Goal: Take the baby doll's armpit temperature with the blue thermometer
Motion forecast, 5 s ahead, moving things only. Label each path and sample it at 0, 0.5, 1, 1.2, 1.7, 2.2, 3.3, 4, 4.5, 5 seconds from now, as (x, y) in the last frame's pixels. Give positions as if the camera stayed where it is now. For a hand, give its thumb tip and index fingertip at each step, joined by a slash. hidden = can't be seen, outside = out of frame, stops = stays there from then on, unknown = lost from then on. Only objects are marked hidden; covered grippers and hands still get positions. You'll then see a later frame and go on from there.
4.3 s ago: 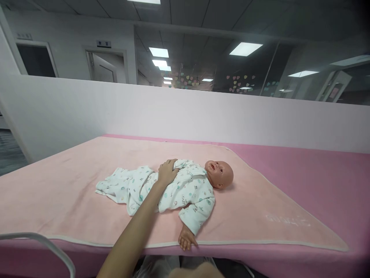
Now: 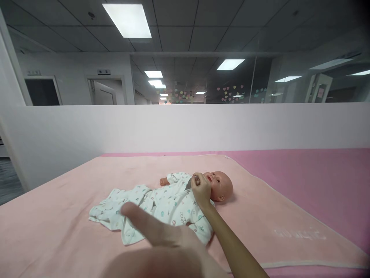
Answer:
blue-capped thermometer: hidden (200, 174) (189, 175) (187, 176) (187, 176) (188, 176) (188, 177) (192, 180) (248, 232) (244, 229)
right hand: (195, 177)/(192, 177) (208, 172)/(212, 167) (197, 173)/(199, 174) (197, 173)/(197, 175) (197, 173)/(196, 176) (198, 173)/(196, 178) (198, 172)/(197, 180) (204, 174)/(205, 181) (255, 239)/(257, 242) (223, 201)/(221, 203)

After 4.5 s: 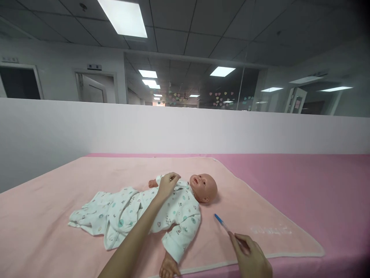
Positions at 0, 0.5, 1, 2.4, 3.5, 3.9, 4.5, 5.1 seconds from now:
left hand: (178, 177)/(181, 180) (186, 187)/(188, 188) (183, 186)/(186, 184) (184, 188)/(189, 187) (175, 187)/(179, 187) (172, 185)/(176, 185) stops
right hand: (232, 236)/(235, 238) (207, 201)/(205, 203) (189, 190)/(187, 191) (190, 189)/(187, 189) (189, 193)/(185, 192) (189, 192)/(186, 192) (176, 193)/(172, 193) (175, 188)/(174, 190)

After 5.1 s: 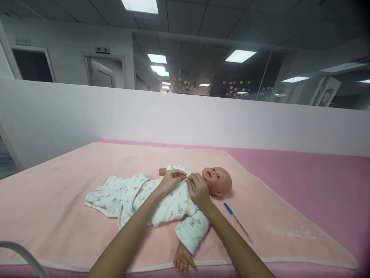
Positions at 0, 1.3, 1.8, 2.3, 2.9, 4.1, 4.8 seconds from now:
left hand: (187, 177)/(187, 175) (183, 188)/(187, 179) (186, 185)/(188, 181) (185, 186)/(189, 182) (185, 186)/(188, 184) (181, 187)/(186, 187) (180, 188)/(186, 180)

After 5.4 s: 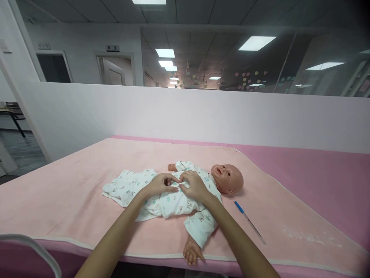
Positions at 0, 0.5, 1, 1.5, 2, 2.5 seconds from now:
right hand: (183, 185)/(181, 184) (187, 185)/(189, 186) (187, 185)/(189, 185) (187, 185)/(187, 184) stops

